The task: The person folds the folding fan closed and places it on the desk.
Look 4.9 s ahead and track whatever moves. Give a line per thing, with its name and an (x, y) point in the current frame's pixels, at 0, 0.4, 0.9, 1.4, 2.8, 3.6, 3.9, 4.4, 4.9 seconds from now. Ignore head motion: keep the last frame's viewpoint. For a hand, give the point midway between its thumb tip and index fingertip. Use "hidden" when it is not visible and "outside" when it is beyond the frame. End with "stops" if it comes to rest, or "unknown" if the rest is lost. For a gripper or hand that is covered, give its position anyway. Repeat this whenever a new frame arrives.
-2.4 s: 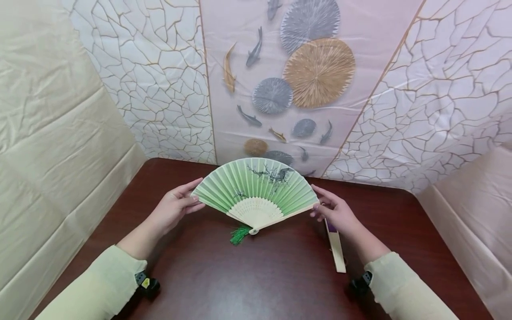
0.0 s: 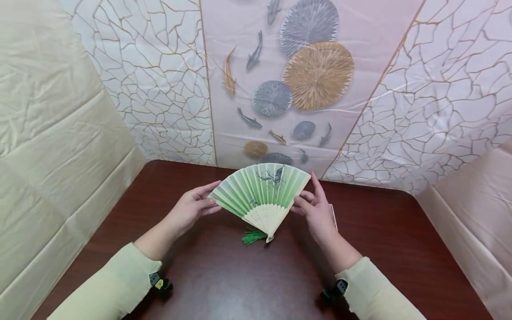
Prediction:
green folding fan with tassel: (262, 197) (261, 198) (263, 197) (264, 199) (262, 207) (262, 210) stops
left hand: (224, 191) (225, 191) (228, 188) (231, 186) (243, 185) (253, 185) (256, 187) (259, 189) (261, 190)
right hand: (308, 184) (303, 189) (304, 188) (302, 189) (288, 195) (282, 195) stops

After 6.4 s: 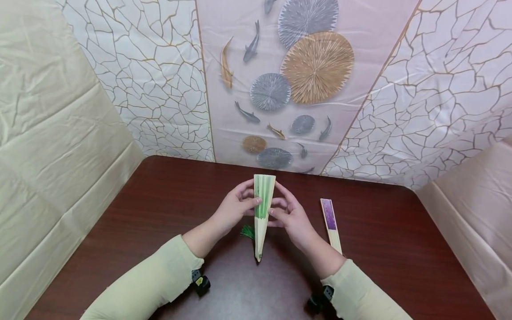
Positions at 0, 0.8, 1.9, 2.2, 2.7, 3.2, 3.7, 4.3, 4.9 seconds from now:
green folding fan with tassel: (262, 212) (263, 214) (262, 217) (264, 218) (264, 218) (264, 215) (264, 218) (262, 225) (261, 228)
left hand: (266, 189) (267, 189) (268, 189) (267, 187) (267, 184) (264, 181) (265, 185) (263, 199) (261, 203)
right hand: (276, 195) (278, 196) (273, 197) (275, 197) (275, 198) (272, 215) (272, 223) (271, 227) (268, 228)

